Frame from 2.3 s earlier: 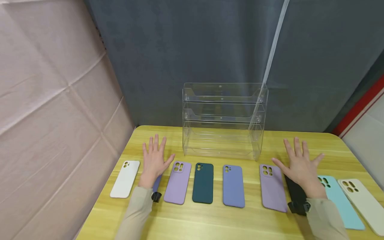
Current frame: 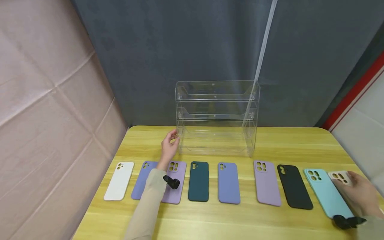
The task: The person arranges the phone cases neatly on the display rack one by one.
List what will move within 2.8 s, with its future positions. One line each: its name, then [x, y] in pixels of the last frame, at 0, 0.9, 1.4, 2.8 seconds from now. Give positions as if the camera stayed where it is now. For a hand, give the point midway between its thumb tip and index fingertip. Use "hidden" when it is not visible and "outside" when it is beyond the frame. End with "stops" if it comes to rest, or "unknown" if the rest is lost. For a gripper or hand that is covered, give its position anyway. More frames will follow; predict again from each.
cream phone case with large camera cutout: [353, 195] [354, 193] [350, 182] [288, 140]
right hand: [349, 178] [352, 177] [349, 164] [290, 124]

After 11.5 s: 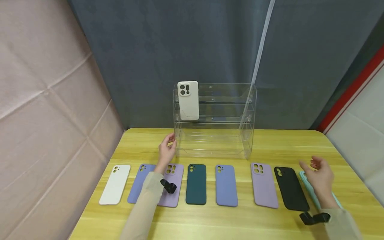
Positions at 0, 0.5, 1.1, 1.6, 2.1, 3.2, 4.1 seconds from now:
turquoise phone case: [322, 195] [322, 195] [318, 193] [317, 193] [316, 188] [296, 164] [267, 138]
right hand: [310, 161] [316, 169] [316, 173] [315, 173] [316, 169] [295, 143] [265, 118]

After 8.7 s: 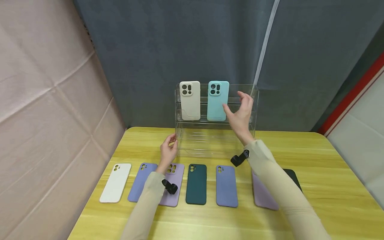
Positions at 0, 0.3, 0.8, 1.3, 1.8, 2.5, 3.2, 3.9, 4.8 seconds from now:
black phone case: [293, 185] [293, 185] [293, 185] [293, 185] [293, 185] [293, 185] [290, 188] [291, 184] [286, 159]
right hand: [232, 97] [242, 107] [262, 117] [278, 136] [288, 153] [290, 170] [289, 174] [290, 170] [287, 144]

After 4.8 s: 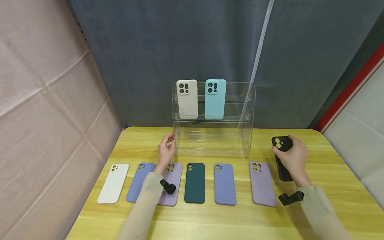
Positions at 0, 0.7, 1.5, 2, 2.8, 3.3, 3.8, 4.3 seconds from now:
black phone case: [284, 159] [274, 136] [252, 108] [246, 91] [241, 90] [240, 95] [240, 98] [240, 100]
right hand: [284, 142] [274, 120] [253, 89] [248, 70] [245, 72] [244, 77] [242, 82] [242, 85]

